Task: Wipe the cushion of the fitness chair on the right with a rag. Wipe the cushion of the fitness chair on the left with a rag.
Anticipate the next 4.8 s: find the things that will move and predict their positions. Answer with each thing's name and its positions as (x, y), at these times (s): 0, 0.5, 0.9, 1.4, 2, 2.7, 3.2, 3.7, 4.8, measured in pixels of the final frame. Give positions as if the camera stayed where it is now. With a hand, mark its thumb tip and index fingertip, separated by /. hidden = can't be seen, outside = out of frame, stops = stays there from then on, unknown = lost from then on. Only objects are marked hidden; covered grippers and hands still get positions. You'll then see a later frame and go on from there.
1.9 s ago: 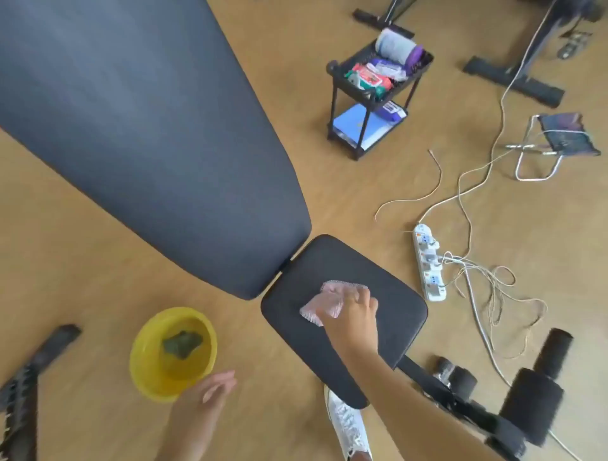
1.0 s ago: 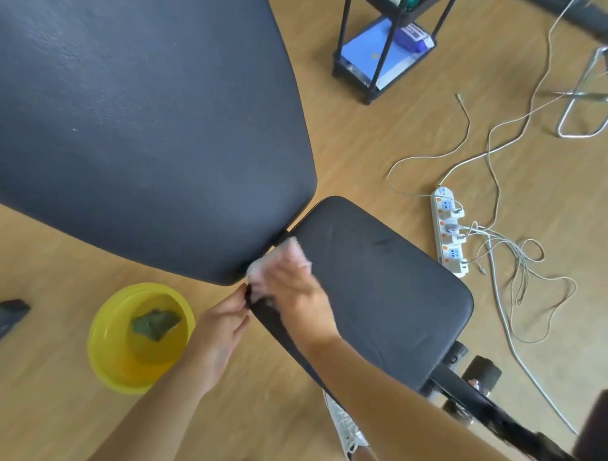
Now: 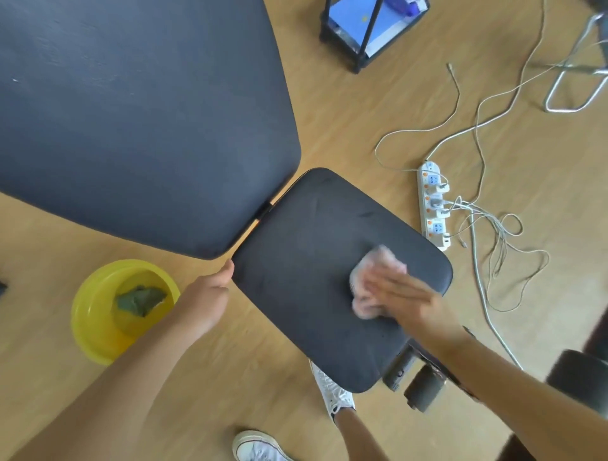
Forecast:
pink rag: (375, 280) (425, 273) (284, 199) (342, 190) (403, 233) (429, 304) (384, 349) (340, 393) outside
right hand: (383, 290)/(368, 279) (428, 289)/(414, 273) (288, 217)/(285, 202) (339, 192)/(347, 198) (402, 235)/(401, 228) (428, 303)/(424, 321) unknown

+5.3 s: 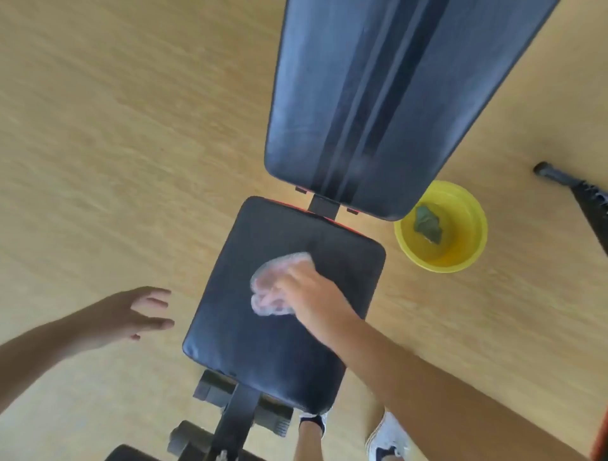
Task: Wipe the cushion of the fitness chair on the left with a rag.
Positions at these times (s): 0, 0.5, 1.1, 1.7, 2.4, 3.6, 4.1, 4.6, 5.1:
pink rag: (277, 283) (305, 230) (265, 234) (267, 350) (215, 363) (269, 212) (309, 225) (346, 330) (333, 373)
left hand: (173, 327)/(175, 296) (205, 331)/(201, 321) (206, 327)/(202, 315) (197, 333)/(197, 321) (200, 333)/(199, 325) (203, 343)/(197, 339) stops
right hand: (285, 285)/(269, 283) (317, 234)/(310, 232) (276, 243)/(269, 256) (287, 339)/(277, 348) (242, 367)/(235, 368) (271, 213)/(295, 214) (312, 227)/(331, 234) (342, 335)/(361, 364) (331, 371)/(328, 401)

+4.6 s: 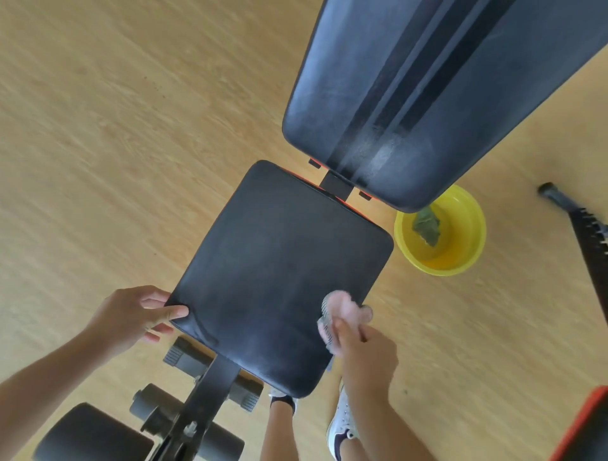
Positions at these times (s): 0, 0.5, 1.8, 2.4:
pink rag: (342, 318) (321, 360) (299, 382) (353, 296)
right hand: (336, 323)/(354, 355) (319, 357)/(312, 387) (322, 372)/(319, 363) (350, 299)/(353, 322)

